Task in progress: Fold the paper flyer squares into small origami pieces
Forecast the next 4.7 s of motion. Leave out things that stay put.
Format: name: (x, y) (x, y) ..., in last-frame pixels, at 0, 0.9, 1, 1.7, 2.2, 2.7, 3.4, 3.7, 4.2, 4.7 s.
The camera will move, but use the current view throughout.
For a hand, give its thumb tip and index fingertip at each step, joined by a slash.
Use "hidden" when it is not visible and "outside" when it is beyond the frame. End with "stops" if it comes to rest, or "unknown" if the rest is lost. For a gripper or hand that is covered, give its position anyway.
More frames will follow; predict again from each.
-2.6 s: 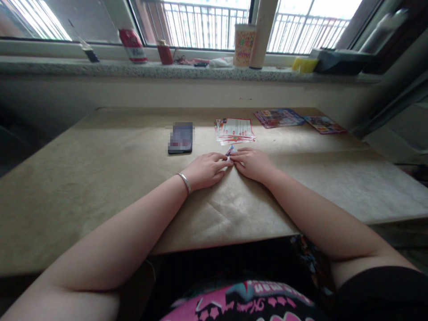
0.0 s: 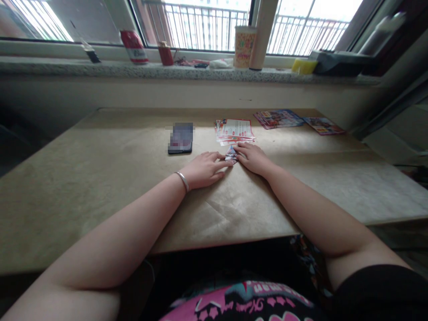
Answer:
folded colorful paper origami piece: (231, 156) (224, 164) (224, 164) (225, 161) (225, 160) (224, 158) (226, 161) (225, 163) stops
left hand: (224, 173)/(234, 165) (223, 166)/(218, 159) (223, 166)/(219, 157) (222, 165)/(221, 155) (221, 165)/(220, 163) (219, 160)/(223, 161) (217, 163)/(224, 165) (216, 164)/(220, 166) (215, 163)/(217, 165) (221, 165)/(221, 160)
right hand: (236, 156)/(233, 148) (227, 167)/(225, 161) (227, 167)/(225, 160) (228, 165)/(227, 158) (229, 162)/(229, 163) (231, 160)/(225, 161) (232, 163)/(227, 164) (235, 162)/(230, 165) (235, 161)/(233, 164) (225, 170)/(224, 158)

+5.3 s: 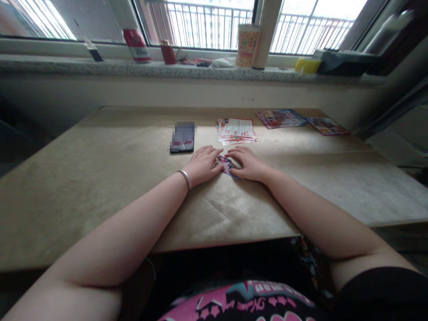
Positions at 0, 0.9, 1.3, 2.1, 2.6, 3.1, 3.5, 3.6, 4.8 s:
left hand: (223, 166)/(222, 151) (222, 156)/(225, 154) (219, 161)/(222, 165) (223, 161)/(218, 160) (224, 162)/(220, 156) (224, 162)/(220, 159) (221, 161)/(221, 162) stops
right hand: (229, 170)/(225, 158) (235, 158)/(231, 158) (231, 168)/(227, 166) (230, 164)/(227, 164) (230, 161)/(228, 155) (229, 160)/(230, 159) (231, 162)/(230, 163) (232, 163)/(228, 165) (236, 160)/(230, 162)

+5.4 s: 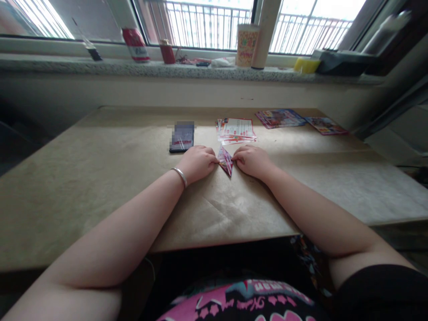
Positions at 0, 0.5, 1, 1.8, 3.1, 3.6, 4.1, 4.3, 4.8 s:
left hand: (214, 162)/(218, 165) (222, 166)/(226, 165) (223, 166)/(229, 165) (221, 165)/(219, 166) (222, 165)/(221, 167) (224, 163)/(221, 166) (226, 162)/(221, 165) (225, 162)/(221, 163) (221, 163)/(222, 164)
right hand: (238, 160)/(231, 161) (228, 166)/(230, 161) (233, 164)/(229, 161) (235, 162)/(232, 162) (227, 167)/(227, 166) (229, 163)/(227, 165) stops

